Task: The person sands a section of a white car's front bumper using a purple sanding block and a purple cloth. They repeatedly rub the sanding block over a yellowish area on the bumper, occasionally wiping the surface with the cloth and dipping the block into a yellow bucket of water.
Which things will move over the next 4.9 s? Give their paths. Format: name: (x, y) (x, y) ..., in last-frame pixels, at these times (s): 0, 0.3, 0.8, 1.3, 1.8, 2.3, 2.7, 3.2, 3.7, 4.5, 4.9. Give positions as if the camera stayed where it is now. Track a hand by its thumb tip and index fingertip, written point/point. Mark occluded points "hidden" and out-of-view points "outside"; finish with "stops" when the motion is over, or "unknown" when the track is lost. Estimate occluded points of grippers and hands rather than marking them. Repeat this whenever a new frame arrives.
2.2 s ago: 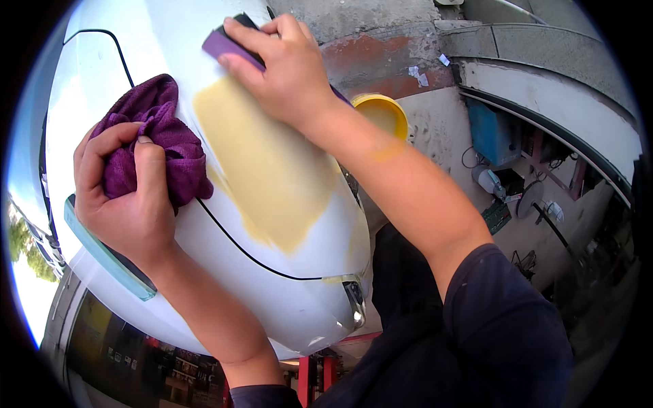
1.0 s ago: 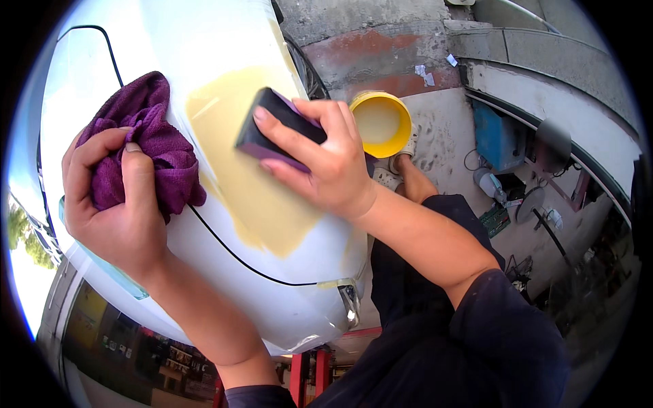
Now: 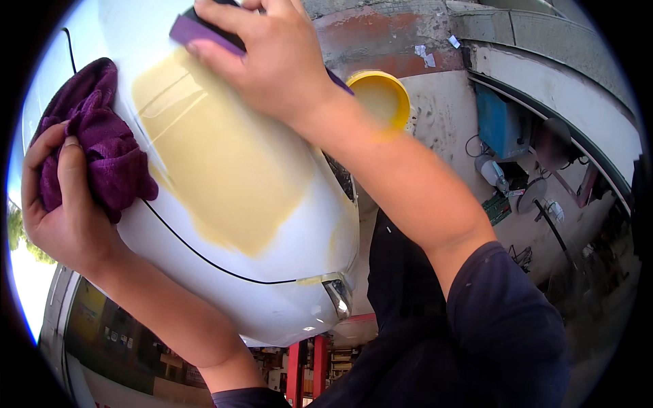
black sanding block with purple sandpaper: (212, 28) (280, 188) (294, 201) (298, 191) (300, 165) (290, 154) (295, 174) (281, 212) (272, 211) (224, 98) outside
purple cloth: (94, 138) (92, 149) (92, 149) (92, 146) (98, 142) (94, 146) (98, 145) (98, 147) (95, 153) (91, 146) (94, 133)
left hand: (69, 141)/(62, 128) (69, 149)/(62, 135) (64, 146)/(62, 132) (65, 143)/(61, 131) (72, 148)/(66, 136) (72, 153)/(69, 137) (80, 151)/(74, 138) (82, 144)/(75, 134) (81, 141)/(74, 132) (81, 123)/(74, 112) (82, 116)/(72, 105)
right hand: (191, 71)/(189, 31) (256, 206)/(243, 164) (270, 216)/(257, 176) (277, 216)/(264, 182) (270, 189)/(262, 144) (265, 175)/(260, 126) (267, 193)/(261, 143) (260, 219)/(241, 181) (258, 227)/(238, 194) (228, 143)/(218, 94) (191, 27)/outside

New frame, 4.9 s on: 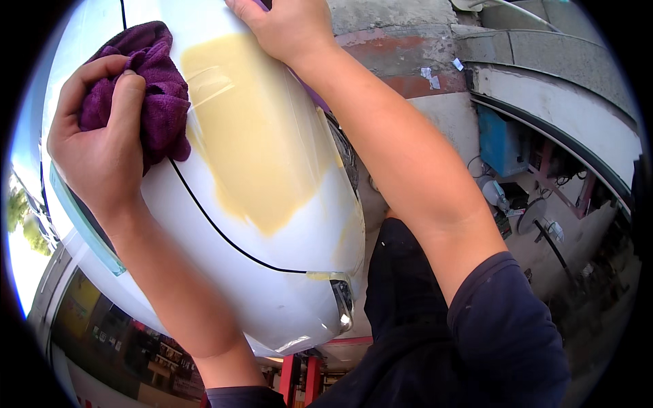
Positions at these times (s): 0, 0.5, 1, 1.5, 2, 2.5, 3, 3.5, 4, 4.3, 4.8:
black sanding block with purple sandpaper: (261, 3) (254, 14) (235, 101) (272, 174) (274, 154) (267, 79) (274, 75) (275, 60) (255, 74) (292, 110) (272, 110)
purple cloth: (138, 92) (156, 85) (162, 82) (166, 79) (173, 83) (169, 88) (151, 96) (134, 104) (138, 123) (136, 128) (136, 134)
left hand: (131, 72)/(122, 61) (141, 65)/(129, 56) (145, 63)/(135, 53) (148, 66)/(136, 55) (150, 58)/(136, 49) (141, 62)/(130, 52) (140, 67)/(125, 58) (123, 80)/(115, 69) (124, 103)/(117, 91) (126, 112)/(119, 100) (121, 120)/(113, 108)
right hand: (235, 25)/outside (230, 32)/(246, 1) (219, 111)/(224, 63) (254, 175)/(248, 130) (256, 155)/(255, 108) (248, 92)/(250, 52) (263, 109)/(265, 71) (261, 74)/(262, 34) (244, 105)/(239, 57) (274, 134)/(267, 87) (258, 141)/(246, 89)

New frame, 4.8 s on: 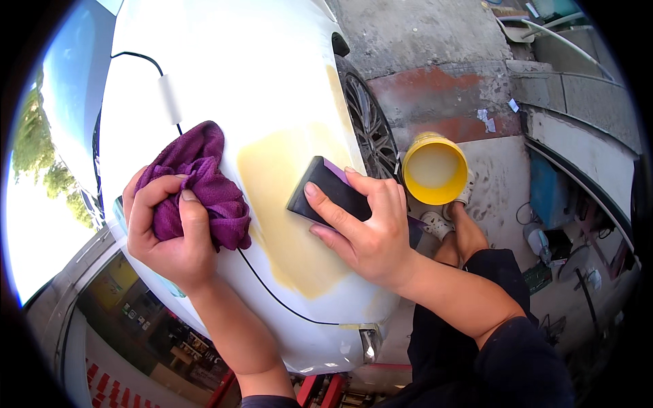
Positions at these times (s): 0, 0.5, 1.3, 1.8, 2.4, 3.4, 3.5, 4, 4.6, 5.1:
black sanding block with purple sandpaper: (326, 194) (298, 159) (388, 175) (400, 173) (428, 163) (463, 166) (462, 166) (477, 164) (469, 176) (457, 192)
purple cloth: (199, 189) (194, 182) (201, 210) (217, 229) (217, 229) (217, 229) (217, 229) (217, 229) (217, 229) (153, 262)
left hand: (186, 194)/(176, 182) (181, 184)/(172, 171) (209, 200)/(163, 144) (335, 164)/(268, 115) (328, 105)/(254, 74) (344, 154)/(288, 109) (347, 165)/(292, 120) (349, 166)/(298, 119) unknown
right hand: (313, 216)/(302, 177) (278, 178)/(267, 136) (375, 195)/(378, 157) (390, 185)/(396, 148) (418, 174)/(426, 137) (454, 167)/(462, 136) (452, 170)/(460, 137) (469, 164)/(478, 135) (463, 177)/(471, 145) (448, 191)/(457, 161)

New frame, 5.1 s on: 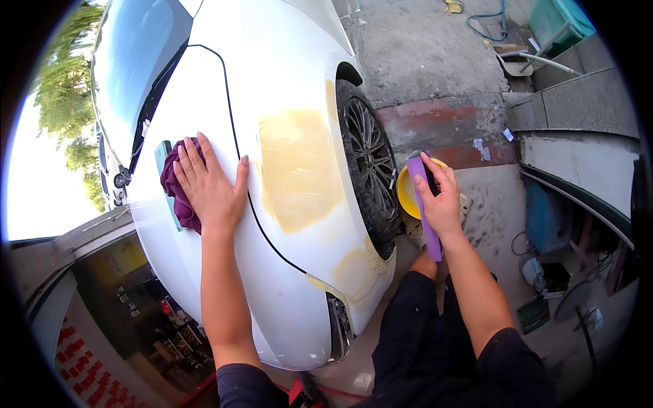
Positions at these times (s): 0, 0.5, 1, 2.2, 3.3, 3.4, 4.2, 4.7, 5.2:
black sanding block with purple sandpaper: (422, 181) (402, 183) (406, 160) (440, 187) (442, 177) (444, 176) (417, 201) (428, 194) (434, 191)
left hand: (245, 159)/(203, 134) (332, 164)/(295, 123) (328, 136)/(289, 97) (337, 149)/(309, 108) (322, 110)/(292, 74) (324, 115)/(297, 77) (342, 247)/(313, 211) (314, 161)/(277, 120) (320, 176)/(280, 135)
right hand: (414, 178)/(423, 155) (395, 184)/(401, 161) (399, 164)/(401, 141) (434, 188)/(439, 166) (437, 178)/(442, 156) (438, 176)/(444, 155) (412, 202)/(416, 179) (422, 194)/(425, 171) (428, 191)/(431, 170)

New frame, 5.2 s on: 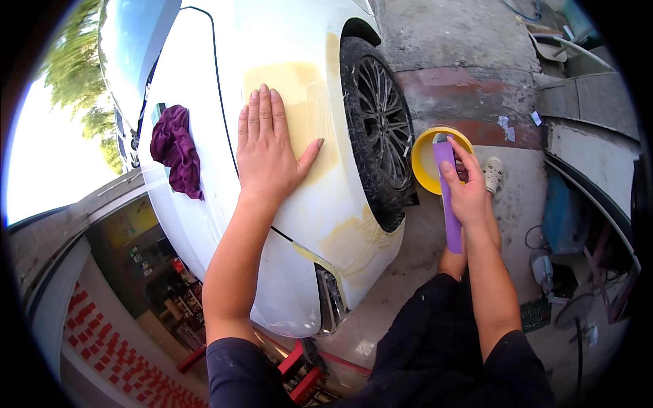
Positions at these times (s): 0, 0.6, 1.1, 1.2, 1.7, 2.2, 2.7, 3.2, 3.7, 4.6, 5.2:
black sanding block with purple sandpaper: (447, 163) (423, 172) (411, 154) (368, 150) (296, 83) (290, 78) (301, 22) (291, 37) (294, 86) (294, 142) hidden
purple cloth: (175, 149) (175, 149) (175, 149) (175, 149) (191, 105) (190, 110) (203, 105) (204, 102) (203, 102) (209, 102) (217, 93)
left hand: (315, 135)/(271, 90) (324, 218)/(285, 179) (234, 141)/(195, 110) (196, 137)/(156, 120) (213, 109)/(192, 106) (227, 121)/(212, 112) (228, 129)/(216, 116) (226, 122)/(214, 109) (224, 122)/(213, 109) (220, 123)/(208, 110) (222, 107)/(211, 95)
right hand: (440, 163)/(446, 139) (417, 173)/(422, 149) (400, 159)/(407, 132) (359, 163)/(366, 129) (282, 101)/(288, 70) (280, 99)/(287, 65) (289, 52)/(302, 25) (283, 63)/(292, 36) (281, 98)/(288, 67) (281, 148)/(281, 114) (280, 48)/(291, 25)

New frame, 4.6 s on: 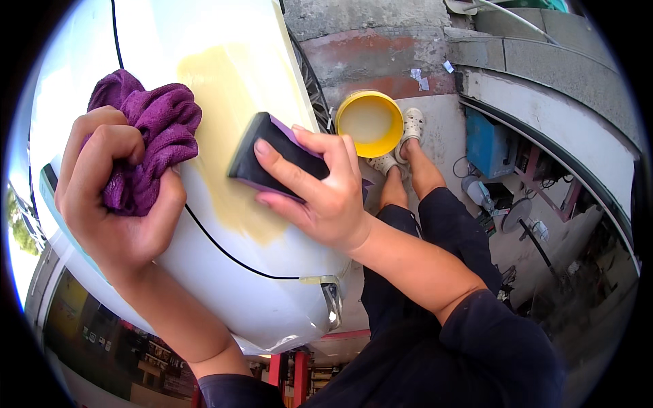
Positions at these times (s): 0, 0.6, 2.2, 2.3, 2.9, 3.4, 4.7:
black sanding block with purple sandpaper: (276, 158) hidden (309, 177) (294, 158) (300, 163) (301, 87) (281, 25)
purple cloth: (146, 135) (170, 109) (163, 127) (167, 124) (151, 86) (145, 78) (199, 50)
left hand: (157, 163)/(133, 149) (154, 134)/(134, 117) (145, 128)/(136, 107) (147, 136)/(135, 112) (146, 126)/(145, 64) (158, 129)/(150, 88) (230, 91)/(233, 54)
right hand: (252, 169)/(250, 120) (224, 17)/outside (293, 213)/(292, 174) (274, 188)/(274, 146) (282, 197)/(281, 157) (285, 113)/(294, 67) (266, 39)/(279, 10)

